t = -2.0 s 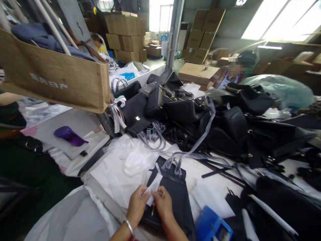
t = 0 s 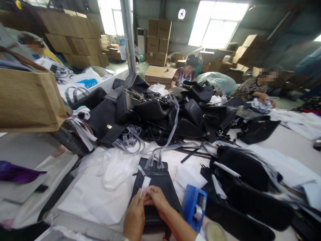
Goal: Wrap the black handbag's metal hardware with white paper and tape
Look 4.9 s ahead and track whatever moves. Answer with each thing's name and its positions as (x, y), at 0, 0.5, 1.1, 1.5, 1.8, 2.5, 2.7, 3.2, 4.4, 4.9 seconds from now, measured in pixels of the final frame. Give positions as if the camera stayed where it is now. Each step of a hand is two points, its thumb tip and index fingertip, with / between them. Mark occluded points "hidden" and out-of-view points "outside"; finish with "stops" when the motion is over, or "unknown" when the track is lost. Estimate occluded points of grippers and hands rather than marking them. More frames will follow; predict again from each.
folded white paper strip: (145, 187) (140, 192) (143, 191) (142, 190) (142, 190) (143, 191) (143, 191) (142, 191) (144, 192) (142, 196)
left hand: (140, 203)/(145, 191) (144, 191)/(141, 191) (149, 193)/(146, 193) (150, 195)/(146, 193) (149, 195)/(145, 193) (148, 192)/(146, 193) (147, 190)/(145, 192) (146, 191)/(145, 193) (146, 191)/(145, 192) (144, 190)/(143, 191)
right hand: (144, 187)/(145, 193) (143, 187)/(145, 190) (214, 228)/(215, 237) (201, 239)/outside outside outside outside outside (149, 195)/(145, 197) (148, 191)/(142, 182)

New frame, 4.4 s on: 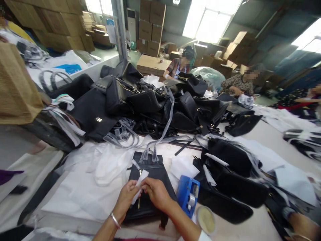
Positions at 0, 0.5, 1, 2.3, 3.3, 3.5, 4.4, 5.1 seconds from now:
folded white paper strip: (140, 185) (137, 188) (139, 186) (134, 186) (132, 183) stops
white paper sheet: hidden hidden hidden hidden hidden hidden (180, 171) (184, 166)
left hand: (143, 185)/(141, 185) (140, 184)/(140, 185) (144, 181)/(142, 185) (141, 181)/(142, 185) (94, 212)/(97, 209) (100, 197)/(102, 195) unknown
right hand: (146, 188)/(141, 190) (144, 184)/(137, 176) (148, 184)/(142, 171) (162, 182)/(158, 170) (172, 218)/(161, 206) (172, 219)/(162, 203) (185, 169)/(185, 163) (190, 164)/(189, 162)

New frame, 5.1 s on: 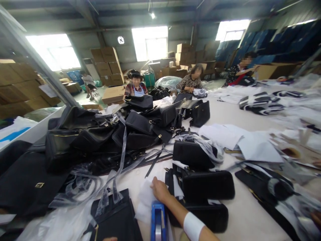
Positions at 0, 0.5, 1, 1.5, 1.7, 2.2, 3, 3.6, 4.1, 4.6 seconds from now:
white paper sheet: (146, 191) (147, 192) (148, 181) (123, 218) (111, 215) outside outside (102, 240) (100, 240) outside
black handbag with gold zipper: (113, 220) (113, 220) (113, 220) (113, 220) (113, 220) (113, 220) outside outside stops
right hand: (153, 186)/(152, 184) (152, 192)/(152, 190) (155, 180)/(154, 179) (127, 204)/(126, 196) (121, 205)/(121, 203) outside/(105, 236) (111, 238)/(113, 235) (109, 230)/(108, 223) (102, 229)/(106, 218) (106, 218)/(104, 211)

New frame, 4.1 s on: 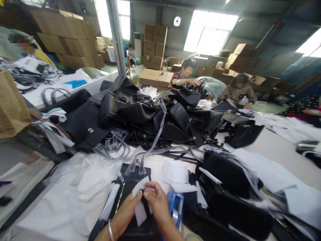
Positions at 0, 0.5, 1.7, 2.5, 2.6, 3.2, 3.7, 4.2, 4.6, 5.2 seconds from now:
white paper sheet: (141, 201) (140, 204) (147, 204) (149, 202) (149, 202) (148, 201) (152, 198) (152, 200) (157, 196) (160, 198)
left hand: (142, 190)/(148, 185) (145, 192)/(148, 184) (151, 189)/(154, 186) (151, 189)/(154, 184) (152, 189)/(154, 185) (154, 187)/(157, 188) (156, 185)/(161, 187) (155, 183)/(163, 184) (164, 197)/(164, 188) (165, 197)/(167, 191)
right hand: (145, 194)/(147, 186) (147, 187)/(146, 180) (156, 196)/(155, 194) (156, 195)/(155, 192) (156, 195)/(154, 192) (156, 191)/(157, 194) (155, 189)/(156, 182) (156, 190)/(157, 187) (159, 189)/(164, 189) (163, 191)/(164, 193)

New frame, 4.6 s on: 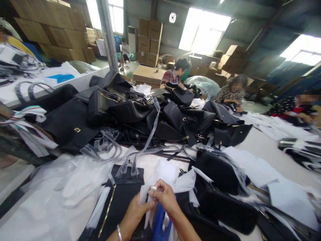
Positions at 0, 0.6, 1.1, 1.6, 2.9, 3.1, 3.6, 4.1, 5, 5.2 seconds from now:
white paper sheet: (147, 199) (151, 201) (152, 201) (155, 195) (162, 206) (163, 207) (163, 212) (160, 212) (149, 216) (149, 215)
black handbag with gold zipper: (122, 205) (123, 206) (124, 206) (126, 206) (128, 206) (127, 207) (127, 209) (123, 218) (116, 220) (116, 220)
left hand: (155, 200)/(155, 190) (156, 201)/(159, 194) (155, 196)/(156, 192) (161, 200)/(159, 197) (160, 206)/(164, 203) (160, 208)/(165, 205) (162, 212)/(164, 206) (164, 212)/(161, 210) (155, 210)/(153, 208) (155, 210)/(153, 208)
right hand: (150, 192)/(155, 192) (154, 194)/(155, 196) (156, 189)/(157, 195) (160, 189)/(161, 196) (166, 199)/(167, 195) (169, 199)/(168, 197) (170, 204)/(170, 201) (172, 217)/(173, 208) outside outside

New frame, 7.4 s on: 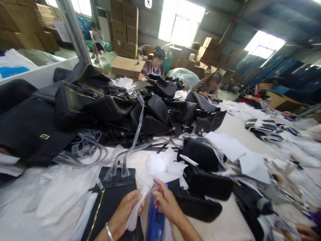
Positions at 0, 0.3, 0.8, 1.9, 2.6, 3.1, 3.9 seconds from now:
white paper sheet: (137, 209) (143, 202) (133, 215) (139, 214) (140, 211) (139, 211) (135, 214)
black handbag with gold zipper: (113, 208) (112, 213) (106, 222) (107, 222) (109, 222) (108, 221) (103, 223)
left hand: (144, 195)/(143, 200) (148, 201)/(146, 201) (138, 199)/(140, 200) (143, 214)/(144, 212) (145, 214)/(142, 212) stops
right hand: (153, 193)/(152, 181) (145, 193)/(145, 196) (146, 202)/(145, 200) (141, 229)/(138, 221) outside/(164, 240) outside outside

